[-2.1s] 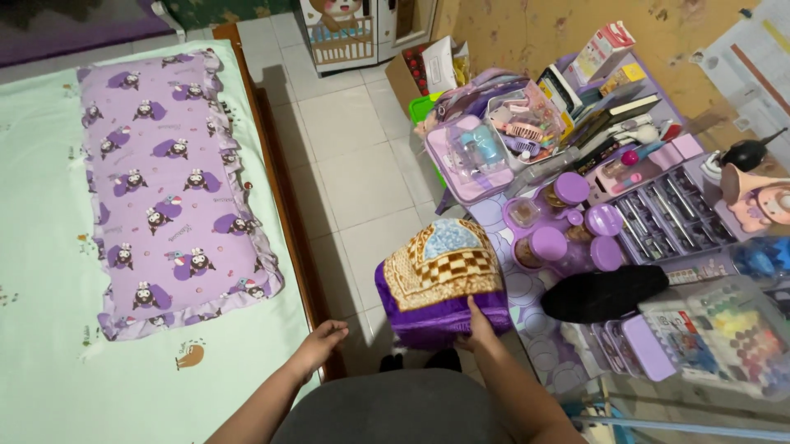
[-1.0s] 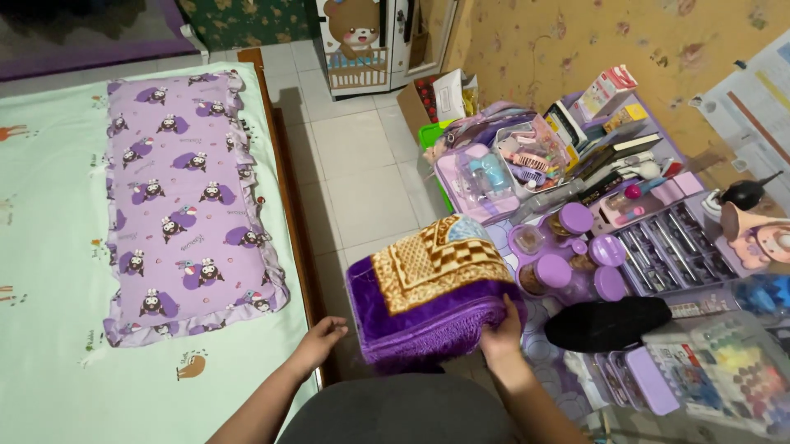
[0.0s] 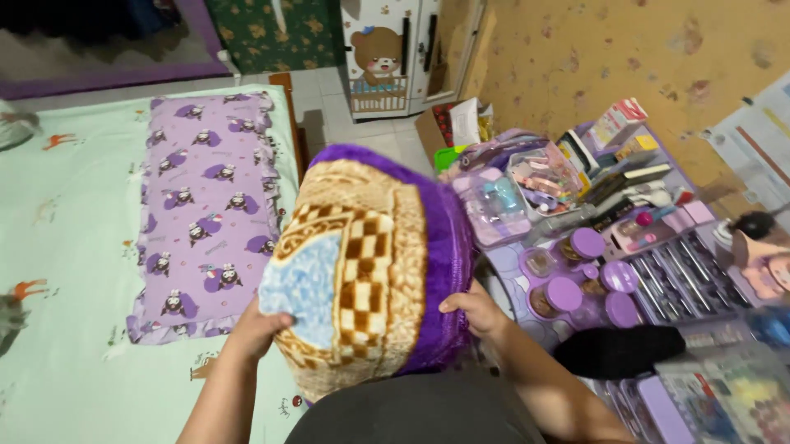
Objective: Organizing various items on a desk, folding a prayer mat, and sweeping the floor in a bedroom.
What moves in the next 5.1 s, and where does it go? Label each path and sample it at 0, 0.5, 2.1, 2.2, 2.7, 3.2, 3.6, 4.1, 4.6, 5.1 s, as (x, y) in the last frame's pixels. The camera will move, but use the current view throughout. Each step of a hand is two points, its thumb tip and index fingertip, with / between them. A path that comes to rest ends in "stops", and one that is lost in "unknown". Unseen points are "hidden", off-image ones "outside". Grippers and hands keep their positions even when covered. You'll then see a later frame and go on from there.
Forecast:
purple and gold prayer mat: (368, 271) (362, 289) hidden hidden hidden hidden hidden hidden hidden hidden
white paper bag of snacks: (469, 122) (469, 122) (469, 122) (469, 122) (469, 122) (470, 119) (469, 104) (436, 99) (422, 114) (418, 118)
small blue and yellow backpack: hidden hidden hidden hidden hidden hidden hidden (463, 100) (460, 108) (463, 141)
left hand: (286, 310)/(291, 282) (328, 324)/(313, 273) unknown
right hand: (445, 306)/(429, 277) (440, 296)/(428, 283) (423, 140)/(431, 137) (430, 133)/(438, 134) (459, 126)/(468, 127) (466, 129)/(478, 126) (462, 111)/(465, 106) (420, 103)/(418, 97) (468, 119)/(469, 120) (457, 160)/(461, 159)

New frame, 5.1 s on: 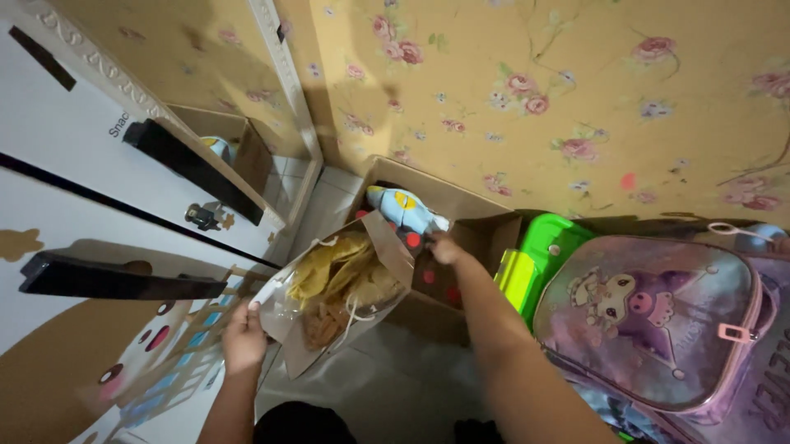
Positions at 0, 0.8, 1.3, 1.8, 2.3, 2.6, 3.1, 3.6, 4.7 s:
white paper bag of snacks: (333, 289) (419, 210) (464, 222) (461, 217) (464, 197) (461, 198) (465, 189) (479, 193) (461, 199)
small blue and yellow backpack: (405, 210) (656, 137) (611, 172) (624, 192) (591, 240) (591, 244) (610, 245) (616, 260) (586, 256)
left hand: (255, 301)/(258, 300) (343, 149)/(341, 146) (440, 176)/(439, 151) (421, 200)/(431, 185) (435, 183)/(440, 180) (436, 181)/(439, 175) (421, 217)/(411, 215) (439, 235)/(424, 221) (418, 253)/(418, 246)
right hand: (424, 245)/(424, 233) (738, 206)/(747, 190) (708, 227)/(704, 210) (699, 232)/(698, 219) (478, 231)/(496, 197) (488, 233)/(489, 229) (464, 241)/(463, 231) (486, 246)/(485, 237) (467, 251)/(463, 237)

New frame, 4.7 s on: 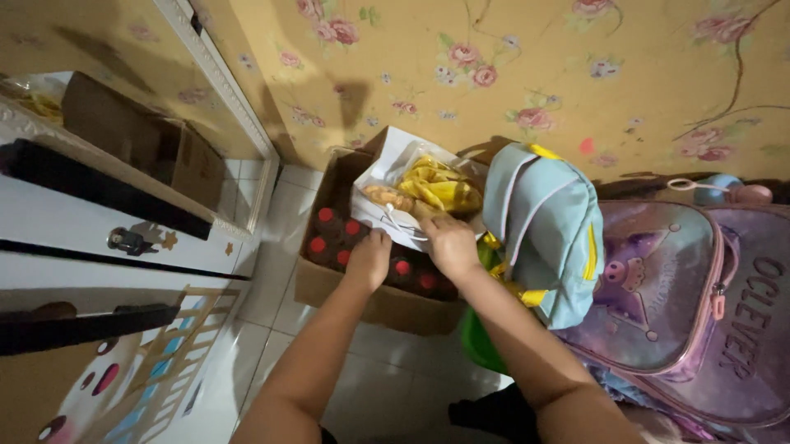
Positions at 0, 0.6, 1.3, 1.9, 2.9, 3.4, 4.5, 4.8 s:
white paper bag of snacks: (417, 189) (415, 202) (408, 195) (387, 184) (414, 202) (429, 212) hidden hidden
small blue and yellow backpack: (543, 232) (520, 234) (511, 229) (444, 236) (413, 223) (376, 147) (447, 184) (460, 193)
left hand: (384, 247)/(384, 240) (391, 231)/(380, 221) (386, 221)/(364, 178) (360, 213)/(356, 182) (369, 227)/(369, 210) (342, 145)/(350, 128) (426, 207)/(431, 192) (431, 375)/(437, 364)
right hand: (430, 240)/(424, 227) (427, 234)/(421, 229) (431, 235)/(430, 224) (432, 226)/(444, 208) (436, 273)/(447, 245) (485, 241)/(487, 244) (428, 232)/(438, 202) (443, 342)/(451, 289)

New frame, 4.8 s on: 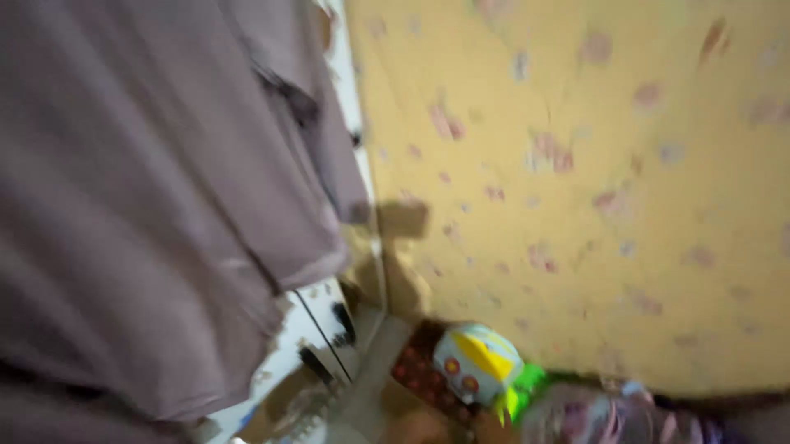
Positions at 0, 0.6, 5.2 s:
left hand: (448, 428)/(451, 425) outside unknown
right hand: (462, 439)/(472, 413) (456, 434)/(452, 413) unknown

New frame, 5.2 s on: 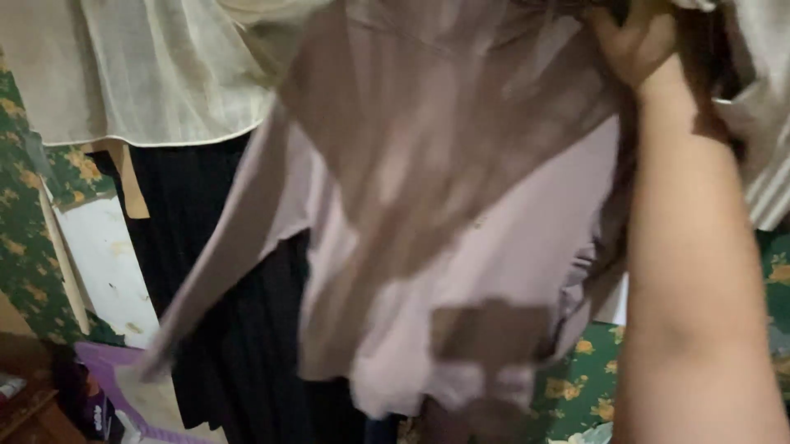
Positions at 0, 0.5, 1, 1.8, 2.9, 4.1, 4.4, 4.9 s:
mauve hooded jacket: (451, 197) (473, 226) (494, 253) (594, 409) stops
sheer cream curtain: hidden hidden (329, 75) (464, 100) (551, 118) hidden hidden hidden

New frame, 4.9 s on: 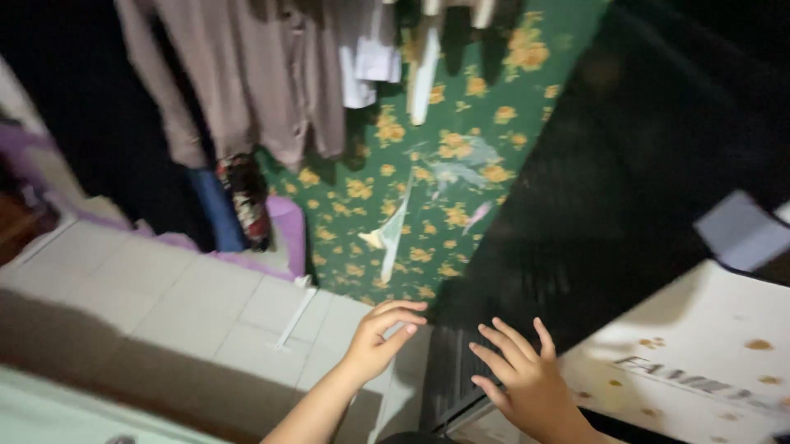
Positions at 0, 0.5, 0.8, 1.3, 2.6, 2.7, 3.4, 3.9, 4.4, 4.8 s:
left hand: (412, 329)/(418, 323) outside/(252, 440) outside outside outside outside outside outside outside outside
right hand: (476, 381)/(474, 347) (346, 442)/(335, 413) outside outside outside outside outside outside outside outside

